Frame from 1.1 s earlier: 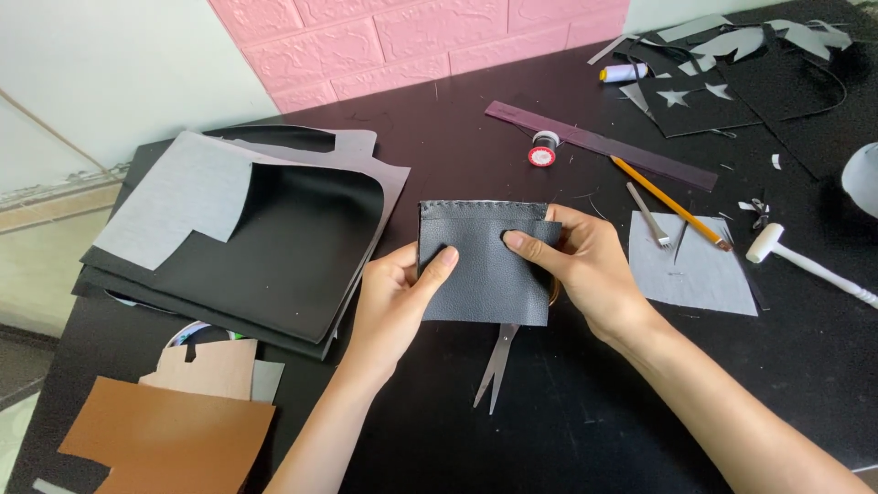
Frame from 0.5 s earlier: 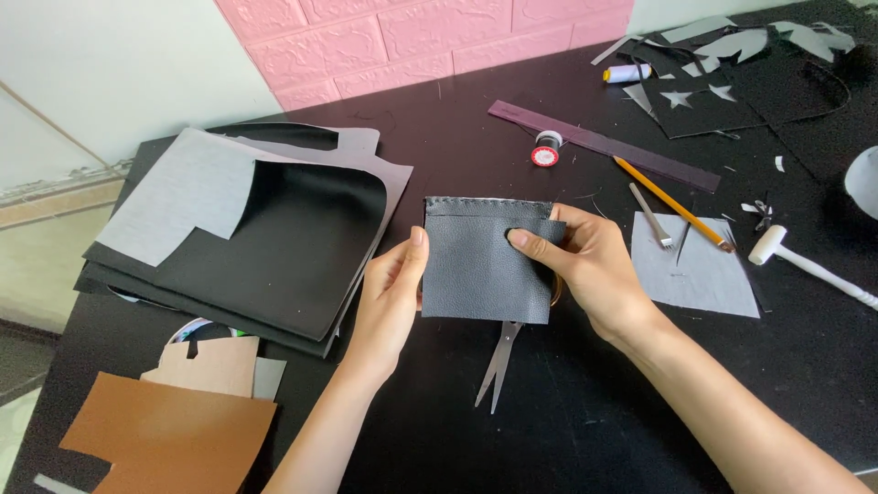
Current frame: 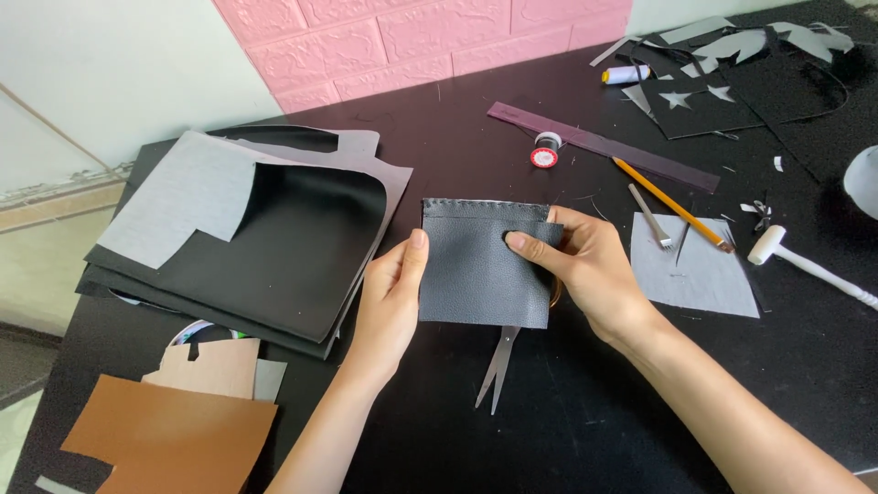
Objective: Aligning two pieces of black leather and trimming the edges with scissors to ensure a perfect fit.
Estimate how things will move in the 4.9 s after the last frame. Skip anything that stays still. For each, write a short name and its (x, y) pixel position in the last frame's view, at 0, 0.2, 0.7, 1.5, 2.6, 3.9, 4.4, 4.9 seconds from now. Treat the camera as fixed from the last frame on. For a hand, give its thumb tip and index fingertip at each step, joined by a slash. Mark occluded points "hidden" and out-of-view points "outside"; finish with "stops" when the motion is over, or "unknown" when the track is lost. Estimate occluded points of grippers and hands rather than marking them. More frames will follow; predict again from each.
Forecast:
stacked black leather pieces: (484, 262) (484, 263) (472, 259) (471, 236) (412, 242) (468, 253) (479, 273) (478, 264)
left hand: (422, 241)/(439, 286) (419, 245)/(444, 272) (404, 247)/(429, 255) (428, 236)/(403, 213) (425, 238)/(458, 222) (446, 253)/(467, 255) (477, 274)/(480, 269) (453, 261)/(462, 250)
right hand: (501, 234)/(505, 232) (499, 233)/(503, 233) (504, 233)/(502, 239) (527, 243)/(520, 231) (568, 205)/(537, 192) (492, 244)/(487, 231) (493, 266)/(493, 252) (492, 258)/(497, 255)

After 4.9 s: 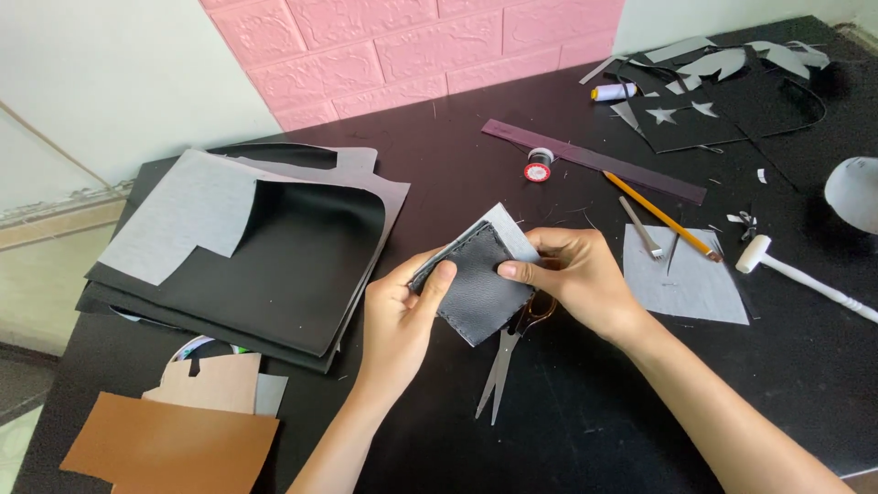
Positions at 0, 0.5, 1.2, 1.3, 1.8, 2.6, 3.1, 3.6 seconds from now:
stacked black leather pieces: (476, 274) (474, 277) (473, 278) (473, 277) (473, 277) (423, 245) (353, 232) (355, 229)
scissors with amber handles: (509, 340) (509, 340) (509, 340) (509, 340) (509, 340) (509, 340) (496, 336) (492, 330)
left hand: (451, 272)/(460, 261) (446, 272)/(454, 262) (449, 256)/(458, 244) (448, 254)/(458, 243) (491, 283)/(490, 290) (431, 252)/(414, 235) (355, 234)/(361, 213) (355, 238)/(350, 211)
right hand: (489, 269)/(493, 266) (485, 271)/(489, 267) (483, 271)/(484, 263) (483, 271)/(483, 261) (489, 272)/(488, 262) (545, 261)/(518, 264) (581, 316)/(554, 305) (563, 324)/(551, 309)

